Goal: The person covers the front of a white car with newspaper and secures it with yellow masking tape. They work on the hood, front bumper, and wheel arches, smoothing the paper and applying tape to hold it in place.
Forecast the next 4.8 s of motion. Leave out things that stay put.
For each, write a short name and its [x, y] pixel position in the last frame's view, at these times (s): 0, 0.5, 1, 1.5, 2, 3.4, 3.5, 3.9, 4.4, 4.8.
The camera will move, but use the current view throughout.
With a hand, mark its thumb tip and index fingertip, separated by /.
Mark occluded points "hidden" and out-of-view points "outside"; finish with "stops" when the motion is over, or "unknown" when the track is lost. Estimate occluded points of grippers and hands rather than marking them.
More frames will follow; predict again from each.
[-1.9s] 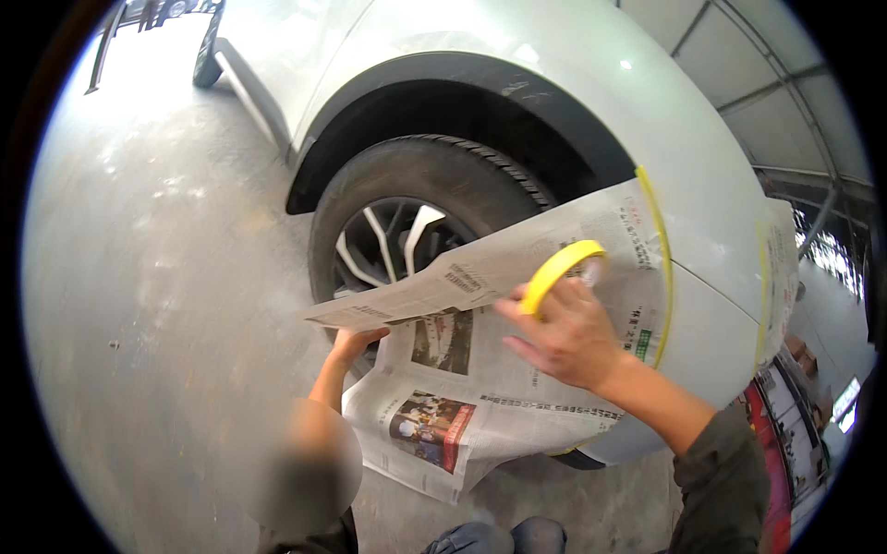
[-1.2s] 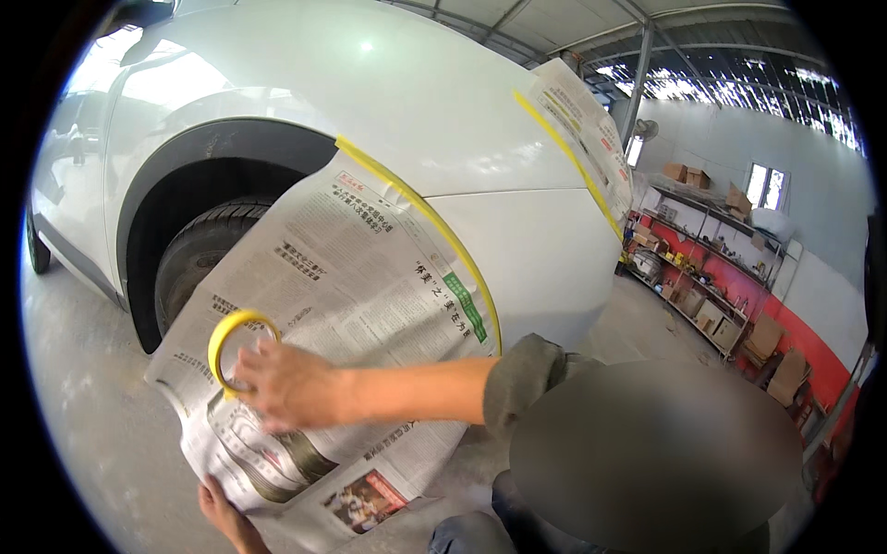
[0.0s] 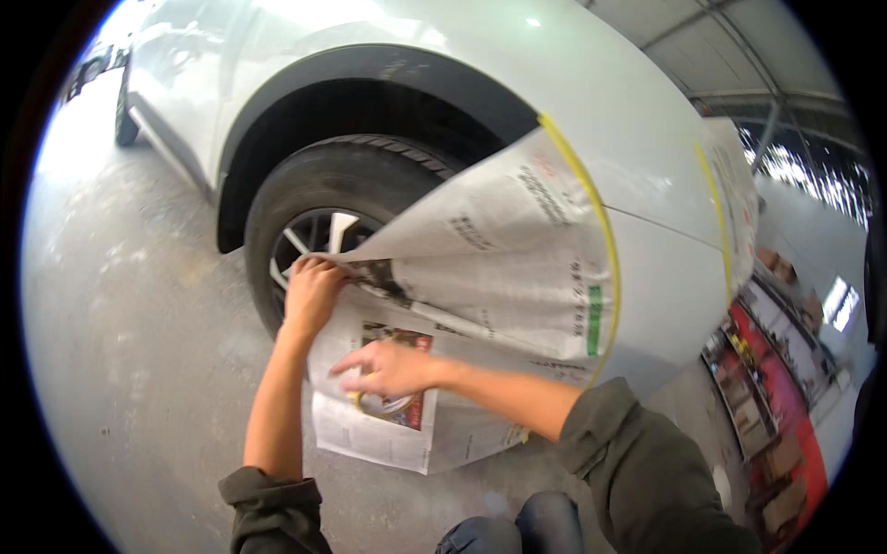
yellow masking tape roll: [381, 397] [395, 312] [383, 314] [410, 311] [407, 313] [411, 315] [400, 316] [411, 385] [432, 441] [444, 453]
newspaper sheet with green banner and red photo: [457, 312] [449, 311] [447, 312] [453, 310] [446, 307] [463, 300] [451, 303] [459, 296] [437, 312] [437, 312]
short strip of yellow tape: hidden hidden hidden [307, 294] [308, 269] [316, 257] stops
left hand: [347, 283]/[346, 276] [323, 274]/[313, 274] [364, 309]/[367, 307] [297, 303]/[293, 302] [315, 272]/[296, 263] [317, 264]/[312, 260] [362, 274]/[338, 256] [395, 385]/[367, 370] [424, 442]/[427, 439] [423, 449]/[420, 446]
right hand: [346, 391]/[337, 374] [387, 297]/[377, 283] [386, 318]/[378, 311] [393, 280]/[391, 290] [389, 286]/[387, 293] [398, 288]/[393, 295] [389, 287]/[383, 294] [414, 379]/[401, 370] [436, 446]/[423, 414] [444, 451]/[442, 454]

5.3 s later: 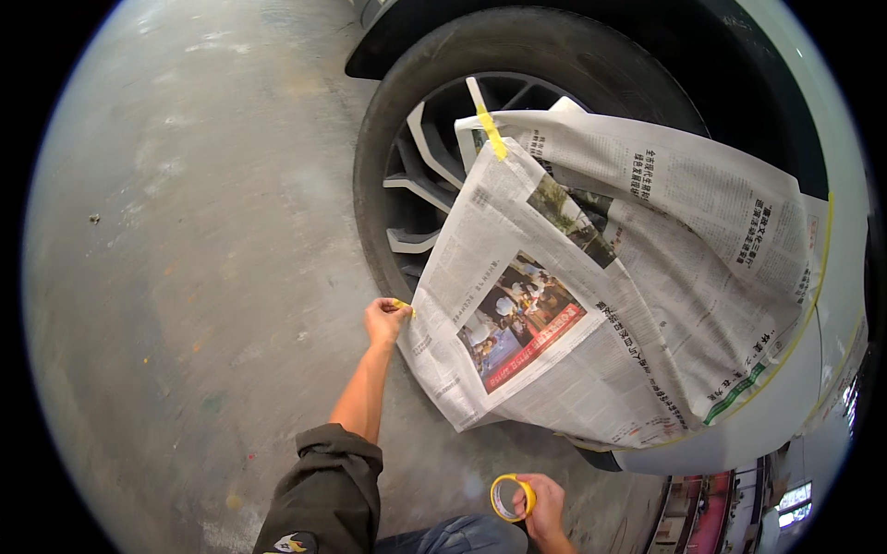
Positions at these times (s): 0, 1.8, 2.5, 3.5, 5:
yellow masking tape roll: [513, 497] outside outside [676, 537] hidden
left hand: [408, 308]/[395, 304] outside [671, 528]/[652, 529] [691, 410]/[686, 410] [691, 446]/[688, 445]
right hand: [533, 481]/[517, 480] outside outside [679, 522]/[672, 528] [702, 494]/[699, 498]

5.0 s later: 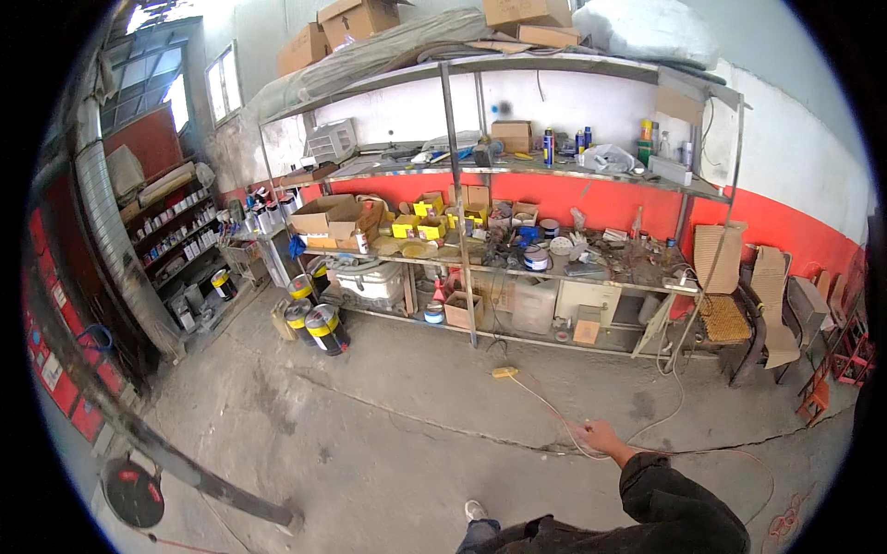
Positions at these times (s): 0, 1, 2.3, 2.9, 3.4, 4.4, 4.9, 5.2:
stack of folded newspapers: [450, 141] [450, 141] [460, 119] [502, 178] [567, 288] hidden hidden hidden
left hand: outside [421, 156]/[420, 157] [446, 110]/[446, 107] [435, 148]/[434, 144] [571, 316]/[574, 333] unknown
right hand: [576, 437]/[585, 437] [515, 303]/[518, 311] [465, 341]/[457, 347] [470, 368]/[464, 379] [543, 327]/[548, 340] unknown

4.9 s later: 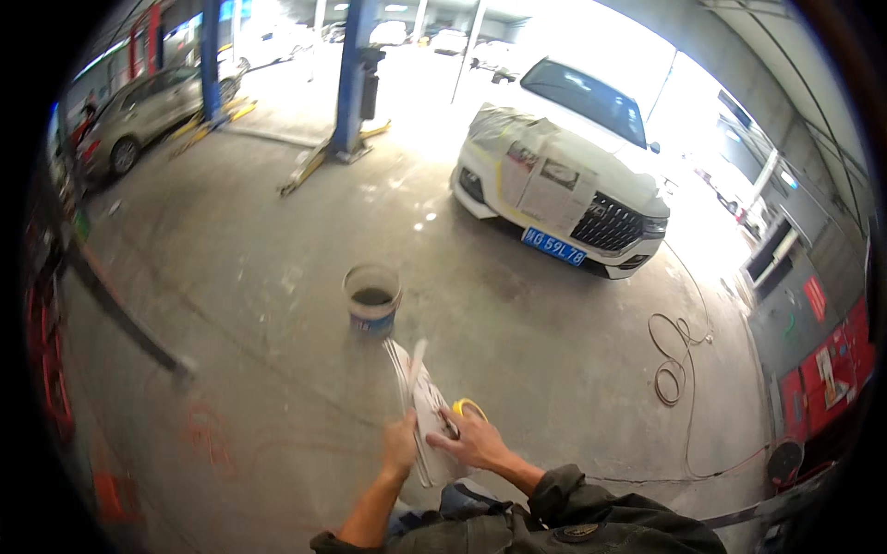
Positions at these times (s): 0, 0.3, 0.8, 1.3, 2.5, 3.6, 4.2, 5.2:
yellow masking tape roll: [468, 414] [467, 334] [480, 228] [482, 174] hidden [564, 107] [582, 110] [561, 144]
stack of folded newspapers: [423, 411] [444, 309] [462, 205] [472, 151] [511, 119] [536, 108] stops
newspaper sheet with red-brown stripes: hidden hidden hidden hidden [550, 110] [554, 107] [539, 111] [536, 154]
left hand: [409, 411]/[423, 428] [438, 322]/[437, 346] [461, 226]/[454, 239] [472, 168]/[466, 177] [495, 126]/[497, 129] [543, 103]/[552, 102] [528, 108]/[531, 107] [538, 153]/[533, 156]
right hand: [429, 437]/[443, 409] [439, 340]/[451, 337] [462, 228]/[468, 236] [468, 173]/[474, 181] [551, 112]/[550, 113] [560, 107]/[560, 109] [568, 113]/[571, 117] [538, 153]/[532, 163]

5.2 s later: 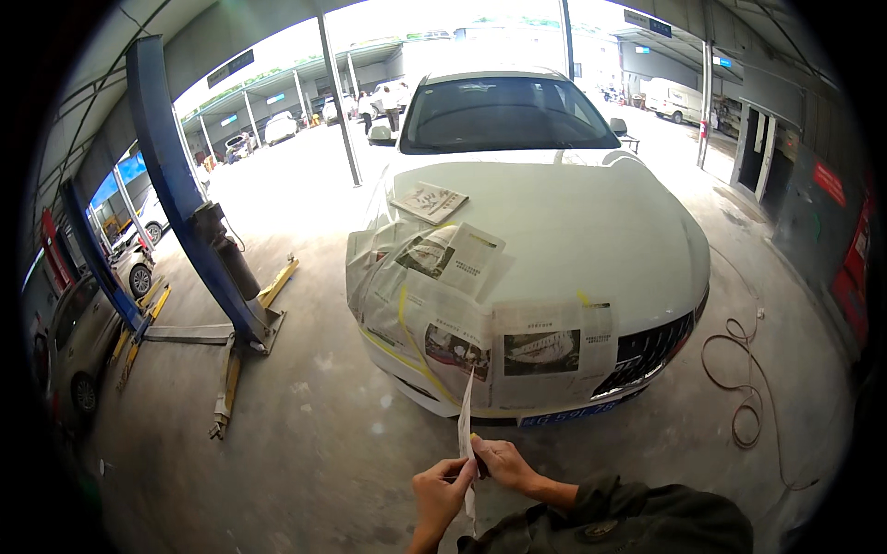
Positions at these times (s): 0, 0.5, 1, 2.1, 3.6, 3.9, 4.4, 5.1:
yellow masking tape roll: [515, 371] [505, 436] [509, 439] [574, 387] [514, 485] [505, 467] [492, 456] [535, 409]
newspaper sheet with red-brown stripes: [467, 446] [499, 442] [506, 451] [458, 436] [476, 468] [474, 465] [472, 451] [420, 445]
left hand: [470, 462]/[465, 460] [484, 450]/[494, 458] [491, 455]/[503, 460] [402, 459]/[405, 459] [480, 507]/[465, 474] [480, 498]/[463, 466] [480, 489]/[464, 457] [315, 464]/[333, 466]
right hand: [472, 440]/[470, 464] [500, 449]/[503, 454] [508, 452]/[513, 460] [554, 404]/[554, 397] [497, 470]/[491, 483] [496, 488]/[490, 480] [490, 478]/[486, 479] [525, 428]/[524, 432]

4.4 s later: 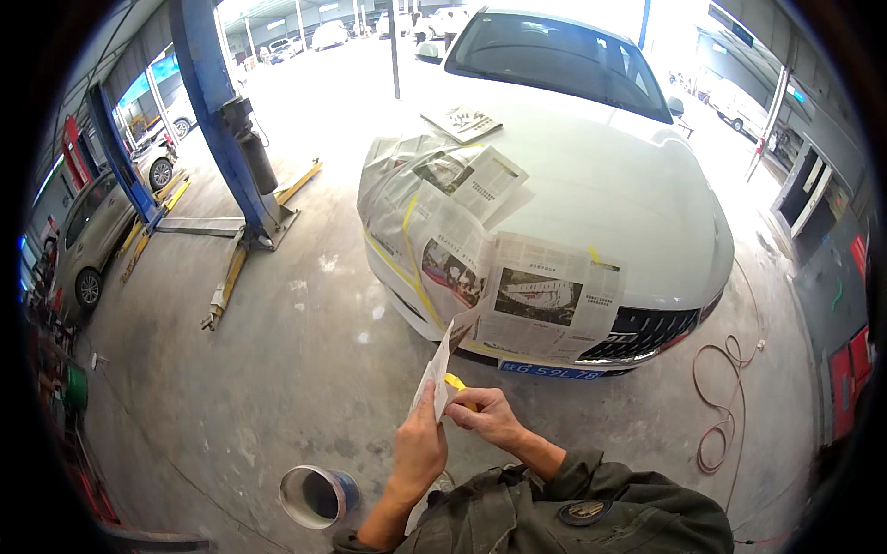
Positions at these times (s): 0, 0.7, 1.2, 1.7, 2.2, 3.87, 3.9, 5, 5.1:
yellow masking tape roll: [457, 388] [516, 352] [543, 302] [603, 336] [552, 387] [723, 214] [704, 206] [609, 219] [617, 218]
newspaper sheet with red-brown stripes: [438, 377] [386, 357] [368, 387] [437, 394] [493, 410] [646, 228] [645, 226] [631, 232] [631, 232]
left hand: [436, 420]/[428, 382] [281, 356]/[300, 362] [365, 372]/[372, 357] [326, 432]/[328, 427] [482, 427]/[489, 417] [560, 208]/[558, 204] [559, 211]/[557, 206] [569, 208]/[565, 213] [537, 208]/[533, 214]
right hand: [448, 410]/[444, 411] [500, 369]/[498, 373] [486, 355]/[490, 308] [563, 377]/[565, 372] [504, 431]/[506, 403] [703, 204]/[705, 203] [697, 198]/[694, 197] [622, 206]/[609, 208] [629, 201]/[617, 204]

